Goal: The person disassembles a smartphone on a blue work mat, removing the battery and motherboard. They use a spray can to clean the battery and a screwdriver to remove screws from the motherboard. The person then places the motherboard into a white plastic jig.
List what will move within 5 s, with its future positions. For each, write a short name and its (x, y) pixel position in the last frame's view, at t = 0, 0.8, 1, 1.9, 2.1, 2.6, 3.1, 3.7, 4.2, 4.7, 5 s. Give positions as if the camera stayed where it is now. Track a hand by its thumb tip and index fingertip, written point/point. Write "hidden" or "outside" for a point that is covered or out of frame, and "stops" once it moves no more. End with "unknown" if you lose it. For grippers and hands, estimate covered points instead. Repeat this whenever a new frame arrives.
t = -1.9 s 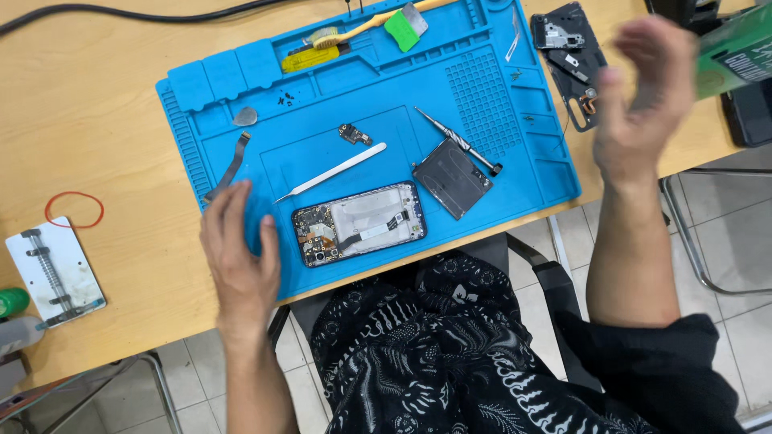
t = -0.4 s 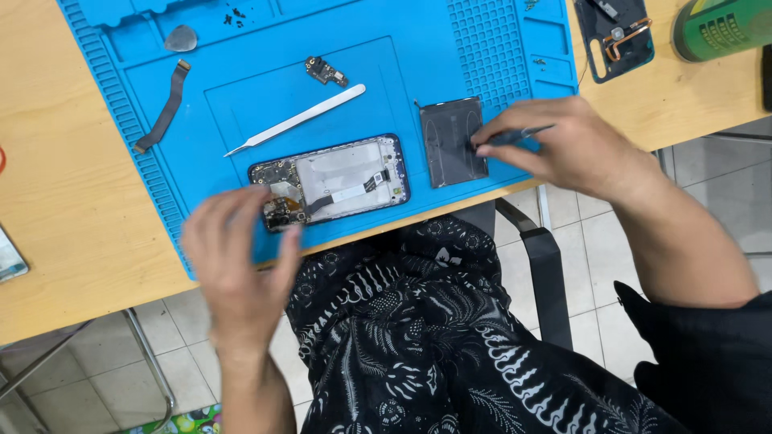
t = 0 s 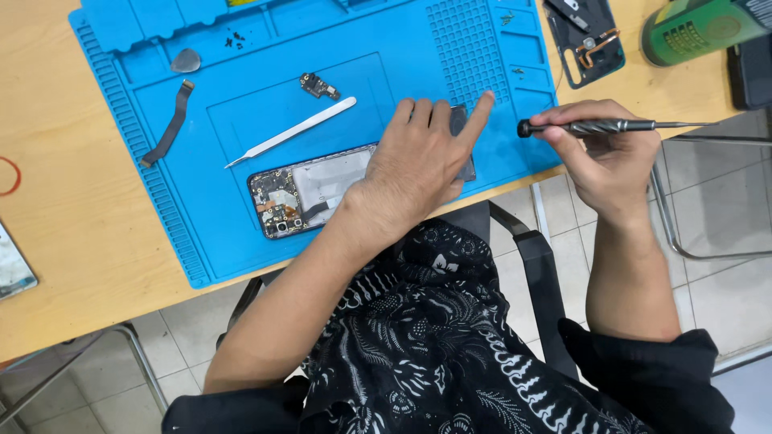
silver precision screwdriver: (609, 125) (604, 129) (488, 157) (442, 117) (445, 181) (452, 149) (453, 172) (483, 100) (485, 178) (494, 110) (505, 132)
black phone battery: (462, 142) (455, 142) (445, 142) stops
left hand: (460, 177)/(489, 100) (462, 190)/(475, 101) (427, 200)/(397, 113) (178, 233)/(144, 223) (179, 237)/(153, 224) (177, 232)/(158, 222) (177, 230)/(166, 221) (180, 228)/(171, 219) (177, 230)/(176, 220) stops
right hand: (548, 133)/(555, 125) (542, 137)/(545, 134) (462, 177)/(466, 165) (423, 145)/(422, 131) (428, 206)/(427, 190) (430, 178)/(433, 157) (435, 200)/(439, 183) (455, 124)/(461, 113) (461, 200)/(461, 181) (465, 134)/(477, 124) (472, 161)/(490, 156)

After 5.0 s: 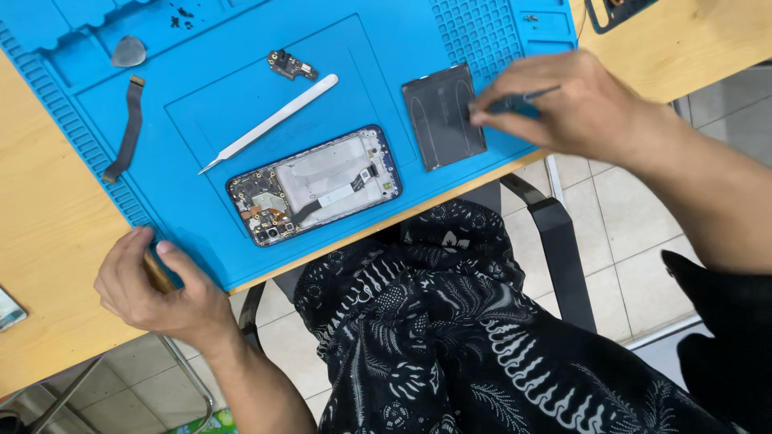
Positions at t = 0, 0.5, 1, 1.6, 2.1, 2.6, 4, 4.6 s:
silver precision screwdriver: (513, 101) (520, 83) (527, 153) (534, 140) (640, 67) (636, 67) (478, 146) (452, 138)
black phone battery: (444, 117) (444, 117) (444, 117) (444, 117) (441, 112) (457, 108) stops
left hand: (154, 250)/(151, 240) (153, 247)/(152, 233) (155, 246)/(151, 235) (155, 250)/(148, 239) (455, 160)/(392, 74) (437, 172)/(446, 127) (162, 270)/(128, 258) (151, 273)/(132, 254)
right hand: (474, 137)/(496, 129) (476, 112)/(487, 101) (488, 177)/(491, 160) (491, 167)/(492, 152) (573, 64)/(567, 68) (573, 65)/(567, 68) (447, 164)/(457, 150) (419, 154)/(430, 137)

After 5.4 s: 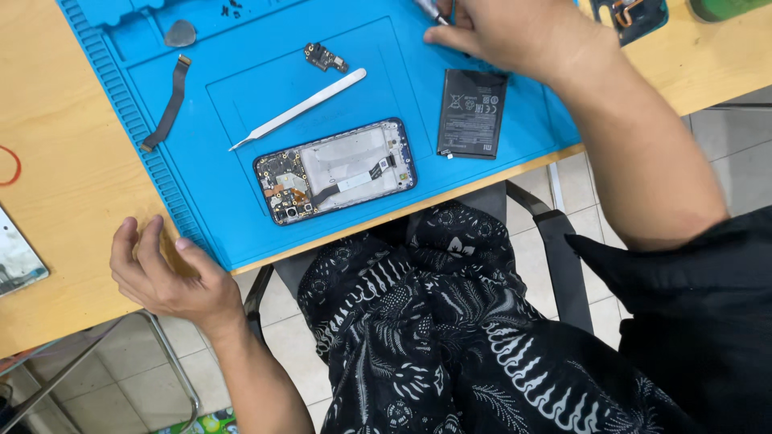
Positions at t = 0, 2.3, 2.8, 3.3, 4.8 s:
silver precision screwdriver: (428, 7) (405, 32) stops
silver tweezers: (300, 108) (300, 108) (300, 108) (300, 108) (319, 37)
left hand: (174, 244)/(165, 225) (161, 259)/(151, 239) (179, 253)/(140, 242) (190, 245)/(165, 230) (316, 234)/(235, 167)
right hand: (439, 46)/(455, 22) (655, 289)/(599, 256) unknown

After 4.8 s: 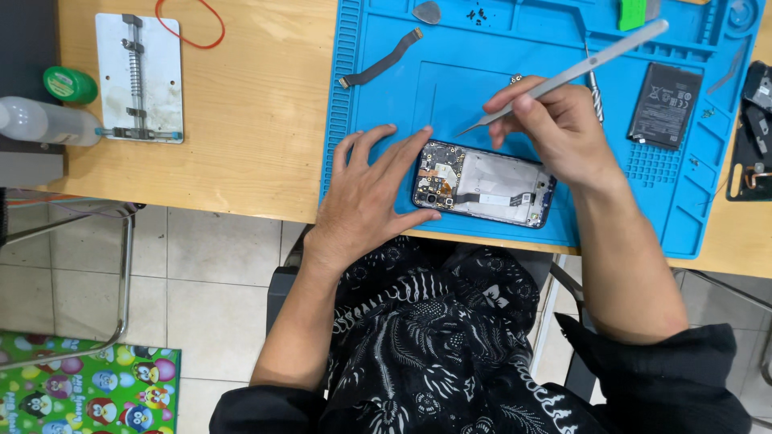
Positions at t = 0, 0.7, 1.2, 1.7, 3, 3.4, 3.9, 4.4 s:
silver tweezers: (564, 77) (507, 102) (497, 89) (503, 88) (497, 90) (531, 79) (483, 76) (482, 86)
left hand: (445, 226)/(431, 139) (444, 227)/(430, 138) (445, 226)/(431, 140) (446, 223)/(432, 140) (439, 203)/(428, 183) (437, 205)/(427, 192) (461, 209)/(443, 126) (452, 215)/(459, 145)
right hand: (514, 108)/(490, 113) (463, 142)/(448, 146) (461, 130)/(445, 143) (463, 129)/(446, 142) (465, 124)/(450, 136) (486, 92)/(468, 87) (488, 102)/(511, 108) (505, 208)/(505, 189)

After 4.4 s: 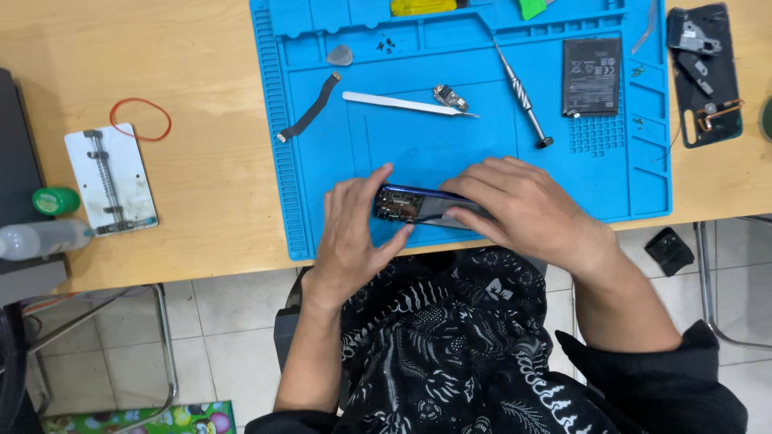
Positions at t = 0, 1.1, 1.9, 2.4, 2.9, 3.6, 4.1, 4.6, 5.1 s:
opened blue smartphone: (440, 207) (451, 203) (435, 203) (452, 201) (453, 198) (454, 200) (438, 197) (434, 194) (427, 199)
small blue ejector tool: hidden hidden (405, 203) (397, 206) outside outside hidden hidden hidden
left hand: (410, 233)/(391, 171) (400, 221)/(402, 206) (402, 213)/(401, 202) (399, 215)/(401, 205) (401, 216)/(402, 203) (401, 215)/(402, 202) (398, 211)/(399, 195) stops

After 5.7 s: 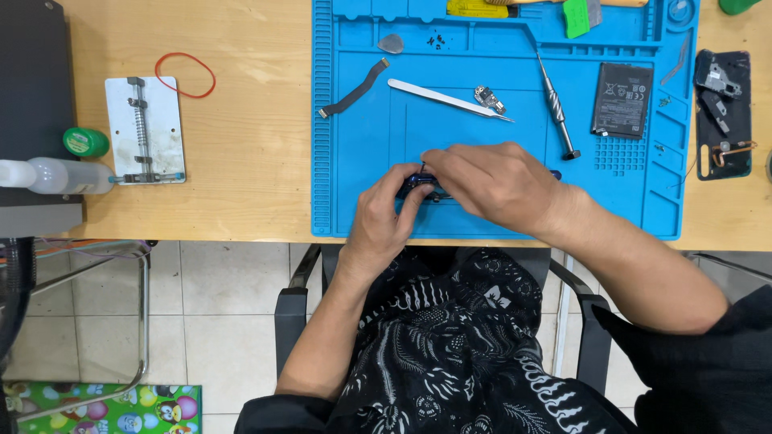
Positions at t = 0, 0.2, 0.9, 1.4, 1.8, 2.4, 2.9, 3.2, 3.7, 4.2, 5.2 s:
opened blue smartphone: (476, 183) (479, 185) (476, 186) (474, 185) (477, 184) (492, 214) (516, 198) (517, 194) (510, 197) (505, 197) (499, 195)
phone motherboard: hidden hidden hidden hidden hidden (438, 195) (526, 152) (530, 152) (523, 155) (521, 158) (506, 154)
SIM card tray: (423, 166) (425, 169) (715, 115) (681, 121) (685, 124) stops
left hand: (431, 194)/(427, 181) (430, 194)/(426, 180) (426, 198)/(422, 186) (424, 198)/(419, 186) (426, 197)/(422, 186) (442, 192)/(449, 169) (488, 155)/(500, 144) (498, 163)/(506, 152) (505, 162)/(505, 156) (510, 165)/(502, 160) (500, 180)/(501, 140)
right hand: (435, 177)/(420, 174) (436, 173)/(421, 169) (708, 120)/(710, 120) (660, 140)/(669, 122) (685, 137)/(673, 125) (582, 198)/(506, 182) (574, 205)/(475, 190) (571, 199)/(477, 187) (562, 203)/(482, 193) (553, 206)/(486, 197) (549, 196)/(465, 201)

